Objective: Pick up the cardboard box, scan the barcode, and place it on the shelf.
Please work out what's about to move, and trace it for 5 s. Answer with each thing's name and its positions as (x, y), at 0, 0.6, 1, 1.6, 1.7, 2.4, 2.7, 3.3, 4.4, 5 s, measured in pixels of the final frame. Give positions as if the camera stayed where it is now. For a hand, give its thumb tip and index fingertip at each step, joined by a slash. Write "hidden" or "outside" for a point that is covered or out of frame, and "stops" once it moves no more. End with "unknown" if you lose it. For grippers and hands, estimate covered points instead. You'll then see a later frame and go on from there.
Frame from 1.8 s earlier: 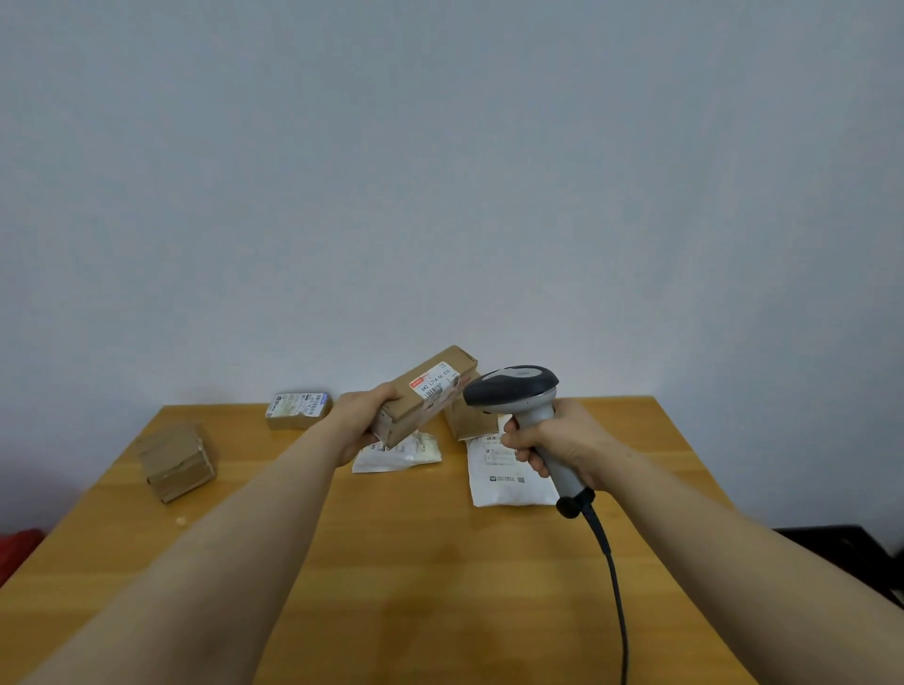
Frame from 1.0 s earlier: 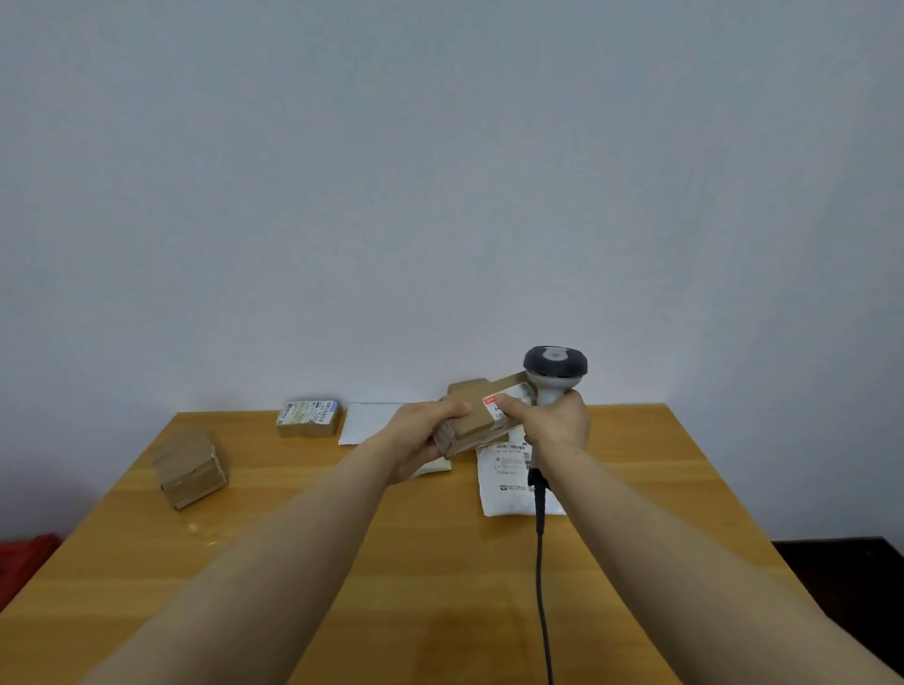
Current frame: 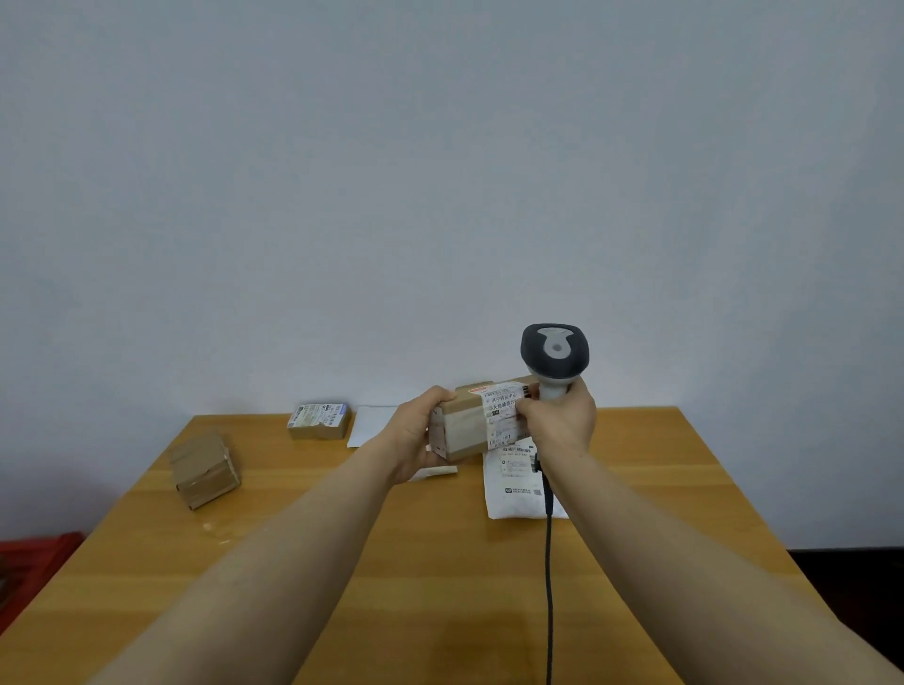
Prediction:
handheld barcode scanner: (554, 384) (543, 401) (533, 416) (530, 409) (529, 410) (514, 412) (513, 417) (427, 516) hidden hidden
long narrow cardboard box with red and white label: (483, 419) (464, 375) (438, 365) (422, 371) (420, 371) (394, 381) (387, 387) (314, 509) hidden hidden
left hand: (456, 396)/(469, 404) (433, 369)/(436, 366) (414, 363)/(417, 351) (397, 367)/(400, 355) (394, 368)/(397, 357) (367, 376)/(371, 367) (361, 381)/(364, 372) (259, 513)/(266, 519) unknown
right hand: (522, 406)/(536, 388) (506, 405)/(513, 405) (497, 438)/(511, 434) (495, 430)/(511, 430) (493, 430)/(509, 429) (479, 436)/(496, 435) (475, 435)/(486, 436) (388, 555)/(402, 533) unknown

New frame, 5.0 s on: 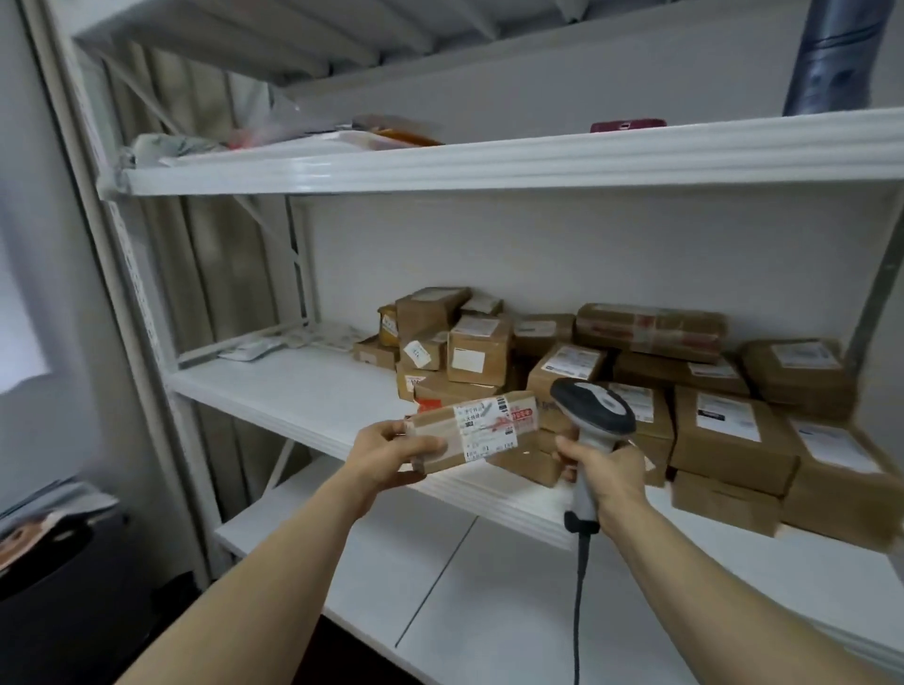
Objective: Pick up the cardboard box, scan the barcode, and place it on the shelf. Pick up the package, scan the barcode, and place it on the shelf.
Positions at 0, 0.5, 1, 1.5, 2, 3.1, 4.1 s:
handheld barcode scanner: (593, 441) (589, 416) (587, 407) (588, 395) (583, 394) (742, 484) hidden
long narrow cardboard box with red and white label: (473, 431) (472, 388) (505, 386) (522, 392) (522, 386) (522, 386) hidden
left hand: (445, 447)/(424, 436) (456, 402)/(437, 375) (510, 420)/(479, 378) (512, 413)/(514, 373) (508, 369)/(508, 331) (651, 429)/(674, 392) unknown
right hand: (552, 445)/(566, 442) (556, 409)/(573, 417) (551, 402)/(585, 400) (554, 395)/(583, 387) (553, 396)/(578, 385) (691, 473)/(712, 479) unknown

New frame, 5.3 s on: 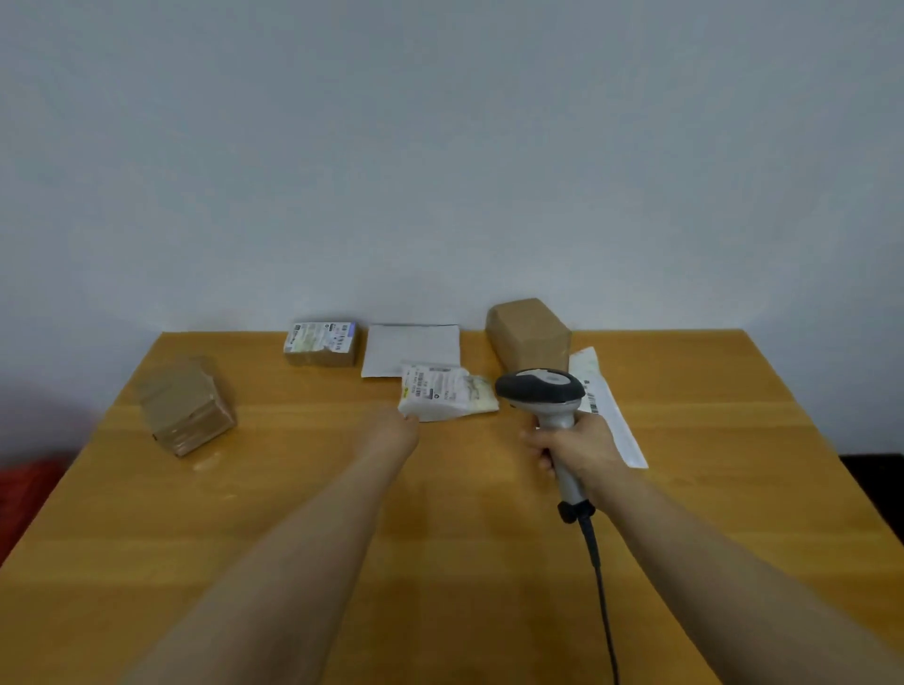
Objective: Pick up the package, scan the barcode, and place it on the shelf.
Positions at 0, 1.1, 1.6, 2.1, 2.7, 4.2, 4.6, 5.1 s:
handheld barcode scanner: (554, 421) (571, 414) (462, 531) (391, 611) (358, 654) hidden hidden hidden
small white plastic mailer pouch: (445, 393) (456, 390) (278, 520) (148, 583) (91, 608) hidden hidden hidden
left hand: (408, 414)/(395, 417) (427, 406)/(407, 393) (212, 516)/(209, 534) (45, 614)/(50, 629) outside unknown
right hand: (522, 441)/(537, 442) (538, 436)/(547, 428) (414, 591)/(434, 579) outside outside unknown

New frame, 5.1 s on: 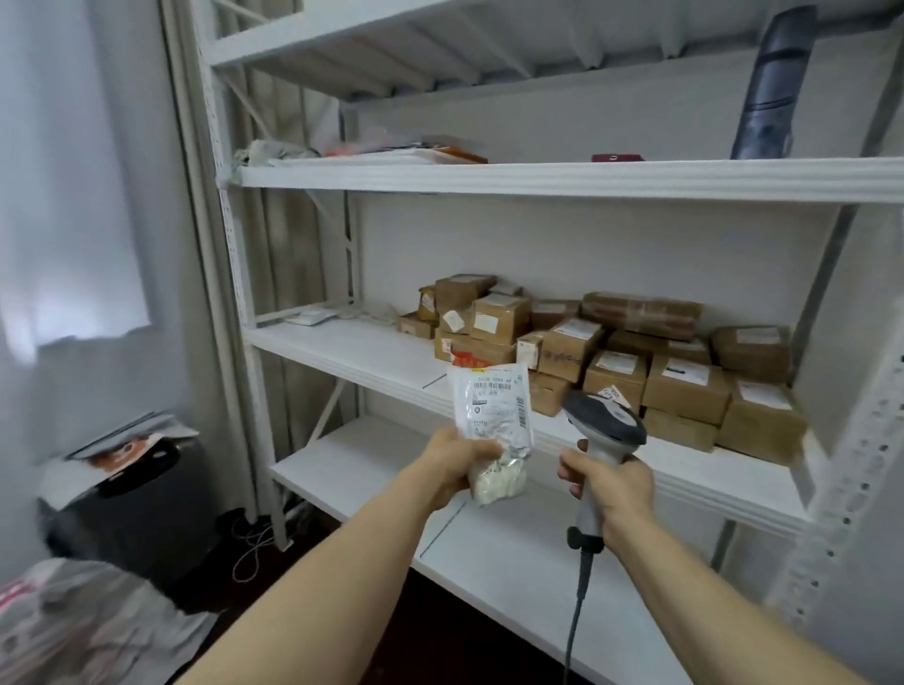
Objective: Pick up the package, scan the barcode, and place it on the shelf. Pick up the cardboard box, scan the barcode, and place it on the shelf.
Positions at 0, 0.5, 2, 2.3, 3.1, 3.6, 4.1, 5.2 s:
handheld barcode scanner: (602, 453) (438, 366) (353, 318) (361, 318) (464, 437) outside hidden hidden
small white plastic mailer pouch: (493, 428) (363, 354) (334, 314) (327, 314) hidden hidden hidden hidden
left hand: (499, 457)/(498, 439) (358, 367)/(353, 358) (328, 329)/(336, 318) (345, 321)/(348, 307) (479, 395)/(494, 402) outside outside unknown
right hand: (562, 455)/(576, 450) (416, 373)/(421, 370) (340, 322)/(341, 323) (350, 322)/(351, 321) (454, 440)/(451, 436) outside unknown

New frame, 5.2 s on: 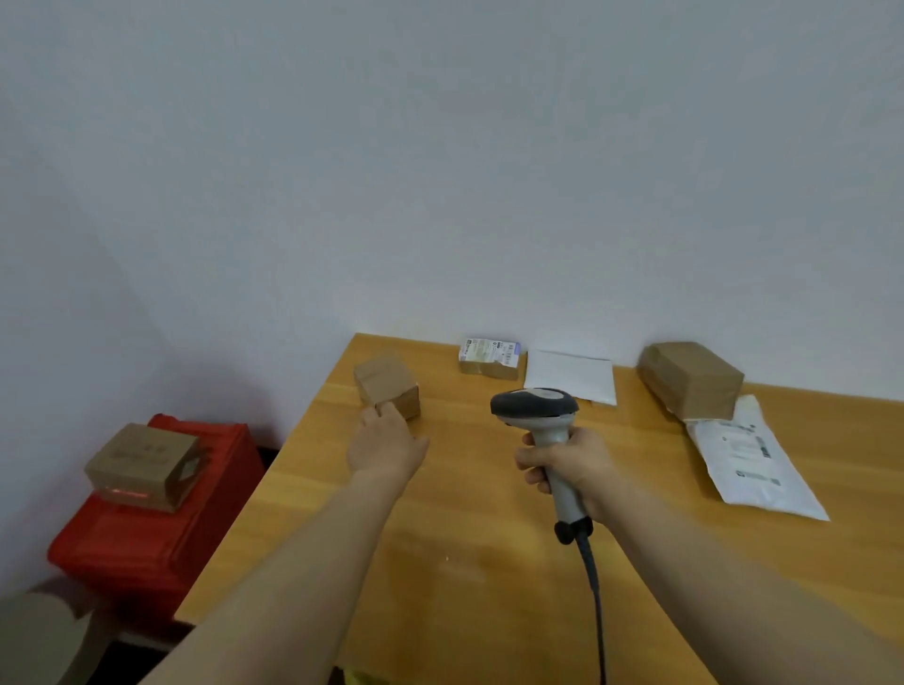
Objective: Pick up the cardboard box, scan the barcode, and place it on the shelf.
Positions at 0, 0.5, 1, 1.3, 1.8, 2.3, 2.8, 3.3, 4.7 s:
handheld barcode scanner: (548, 442) (518, 411) (537, 400) (596, 392) (631, 426) (615, 407) (569, 438) (568, 449) (296, 664)
small cardboard box with large white label: (387, 386) (385, 375) (420, 365) (470, 405) (516, 468) (485, 414) (361, 392) (315, 403) outside
left hand: (422, 430)/(386, 407) (426, 380)/(353, 384) (430, 391)/(427, 380) (460, 423)/(460, 421) (490, 401)/(479, 431) (509, 423)/(470, 398) (412, 453)/(349, 406) (363, 463)/(319, 425) outside
right hand: (516, 463)/(525, 448) (493, 424)/(500, 422) (510, 414)/(514, 407) (559, 407)/(563, 397) (570, 450)/(569, 431) (546, 413)/(566, 394) (506, 479)/(510, 458) (496, 497)/(527, 489) outside

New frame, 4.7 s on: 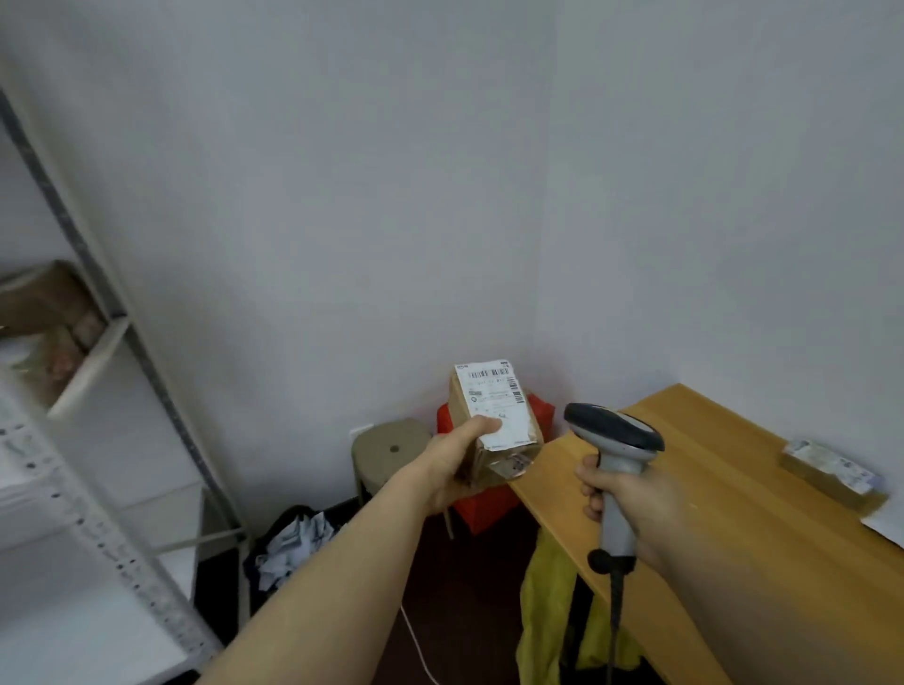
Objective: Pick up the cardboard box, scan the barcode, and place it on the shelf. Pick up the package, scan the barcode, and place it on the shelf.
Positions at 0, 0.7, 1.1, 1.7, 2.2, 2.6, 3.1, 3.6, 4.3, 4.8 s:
handheld barcode scanner: (619, 465) outside outside outside outside outside outside outside hidden outside
small cardboard box with large white label: (494, 421) outside hidden outside outside outside outside outside hidden hidden
left hand: (503, 429)/(501, 435) outside unknown
right hand: (571, 471)/(580, 470) outside outside outside outside outside outside outside unknown

